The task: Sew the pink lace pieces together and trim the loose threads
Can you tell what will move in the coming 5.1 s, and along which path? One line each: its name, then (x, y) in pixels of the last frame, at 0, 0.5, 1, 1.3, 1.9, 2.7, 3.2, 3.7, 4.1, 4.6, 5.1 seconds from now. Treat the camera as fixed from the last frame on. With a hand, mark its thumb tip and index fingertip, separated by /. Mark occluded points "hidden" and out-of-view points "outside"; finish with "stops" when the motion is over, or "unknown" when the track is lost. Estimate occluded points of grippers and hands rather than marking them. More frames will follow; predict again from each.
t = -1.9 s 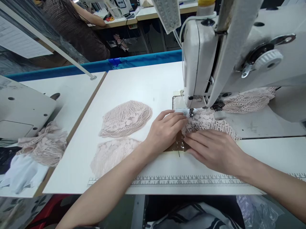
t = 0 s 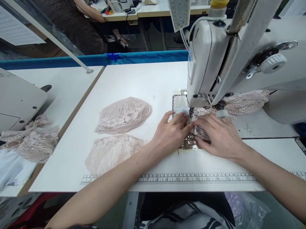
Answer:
pink lace cup piece: (203, 123) (203, 117) (202, 116) (199, 115) (199, 115) (200, 112) (200, 111) (202, 112) (205, 145) (192, 143) (191, 140)
left hand: (185, 128)/(193, 123) (186, 133)/(193, 127) (185, 133)/(193, 126) (184, 130)/(193, 122) (183, 128)/(191, 121) (183, 127)/(190, 120) (182, 121)/(190, 115) (181, 120)/(187, 113) (197, 148)/(203, 129) (190, 122)/(194, 125) (185, 117)/(189, 122)
right hand: (198, 134)/(196, 124) (202, 131)/(196, 133) (201, 130)/(196, 132) (202, 127)/(196, 128) (201, 126)/(195, 126) (197, 129)/(194, 123) (197, 126)/(194, 119) (202, 124)/(196, 118) (203, 143)/(197, 141) (205, 140)/(195, 127) (205, 141)/(194, 124)

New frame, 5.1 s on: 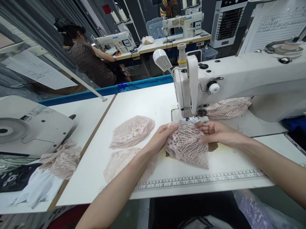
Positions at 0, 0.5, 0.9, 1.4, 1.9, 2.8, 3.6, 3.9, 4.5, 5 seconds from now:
pink lace cup piece: (188, 144) (187, 145) (187, 148) (186, 159) (189, 158) (160, 172) (189, 180) (182, 180) (181, 173) (182, 172)
left hand: (180, 126)/(185, 130) (180, 125)/(186, 129) (184, 138)/(191, 135) (195, 149)/(198, 143) (196, 144)/(198, 144) (163, 196)/(170, 205) (169, 169)/(179, 156) (156, 169)/(164, 153) (155, 165)/(160, 149) (155, 165)/(160, 149)
right hand: (198, 143)/(189, 130) (197, 140)/(190, 132) (196, 143)/(189, 131) (191, 152)/(185, 137) (199, 150)/(198, 143) (163, 168)/(162, 169) (211, 219)/(203, 218) (205, 216)/(197, 215) (199, 209)/(191, 207) (198, 209)/(193, 207)

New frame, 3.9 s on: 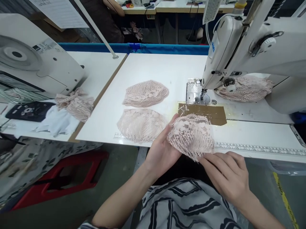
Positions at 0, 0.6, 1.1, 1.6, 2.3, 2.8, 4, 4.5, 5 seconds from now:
right hand: (205, 164)/(199, 161) (200, 159)/(195, 156) (199, 160)/(196, 156) (199, 158)/(197, 156) (262, 126)/(266, 115) (270, 124)/(269, 115) outside unknown

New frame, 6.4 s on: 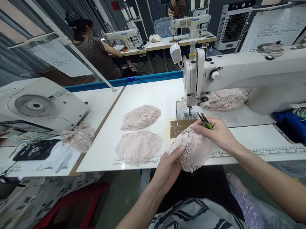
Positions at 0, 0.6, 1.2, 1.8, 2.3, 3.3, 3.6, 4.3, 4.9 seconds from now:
pink lace cup piece: (192, 149) (189, 148) (187, 151) stops
green-handled thread snips: (206, 122) (204, 121) (201, 140) (197, 143) stops
left hand: (185, 146)/(183, 134) (180, 146)/(183, 138) (179, 145)/(183, 139) (178, 144)/(182, 138) (178, 145)/(182, 138) (178, 144)/(183, 139) (178, 145)/(183, 139) (183, 147)/(184, 138) (182, 148)/(185, 139)
right hand: (192, 127)/(195, 131) (192, 125)/(194, 128) (200, 144)/(194, 134) (201, 145)/(193, 138) (201, 146)/(194, 138) (201, 144)/(195, 138) (200, 145)/(195, 139) (201, 146)/(193, 138) (201, 147)/(194, 140)

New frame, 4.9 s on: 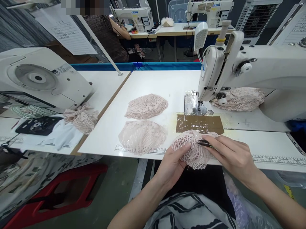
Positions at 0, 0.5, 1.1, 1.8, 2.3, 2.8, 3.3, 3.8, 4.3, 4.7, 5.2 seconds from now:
green-handled thread snips: (205, 143) (205, 143) (204, 144) (204, 144) (206, 143) (206, 143) (206, 143) (206, 143) (209, 155) (205, 163) (204, 162)
left hand: (190, 143)/(192, 135) (191, 143)/(192, 134) (191, 143)/(194, 136) (191, 144)/(195, 137) (192, 144)/(195, 137) (192, 144)/(195, 136) (193, 144)/(194, 134) (193, 144)/(195, 135) (195, 150)/(194, 138) (198, 160)/(198, 140) (195, 162)/(195, 132)
right hand: (210, 146)/(204, 137) (210, 146)/(204, 137) (210, 147)/(204, 137) (211, 147)/(205, 137) (211, 146)/(207, 137) (211, 146)/(207, 137) (212, 146)/(206, 137) (211, 146)/(206, 136) (212, 157)/(207, 146) (210, 165)/(204, 154) (210, 164)/(204, 154)

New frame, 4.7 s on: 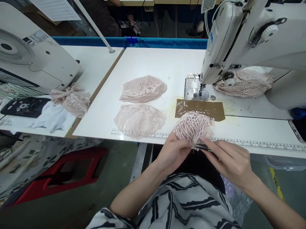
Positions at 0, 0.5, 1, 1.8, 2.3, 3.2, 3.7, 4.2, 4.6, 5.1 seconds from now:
pink lace cup piece: (194, 128) (194, 128) (194, 128) (195, 129) (197, 130) (209, 126) (208, 123) (219, 134) (227, 147) (224, 156)
green-handled thread snips: (203, 148) (203, 146) (202, 146) (210, 146) (216, 153) (241, 145) (248, 136) (286, 151) (255, 143) (250, 147)
left hand: (196, 145)/(197, 125) (193, 146)/(195, 117) (193, 146)/(195, 116) (199, 151)/(204, 129) (199, 150)/(203, 129) (211, 154)/(216, 138) (217, 135)/(219, 142) (225, 128)/(226, 129) (219, 139)/(221, 137) (235, 175)/(225, 134)
right hand: (208, 150)/(203, 139) (207, 149)/(202, 139) (207, 149)/(202, 138) (206, 151)/(202, 135) (206, 154)/(202, 143) (226, 142)/(222, 139) (233, 134)/(229, 139) (254, 151)/(258, 130) (231, 142)/(231, 148) (227, 143)/(223, 146)

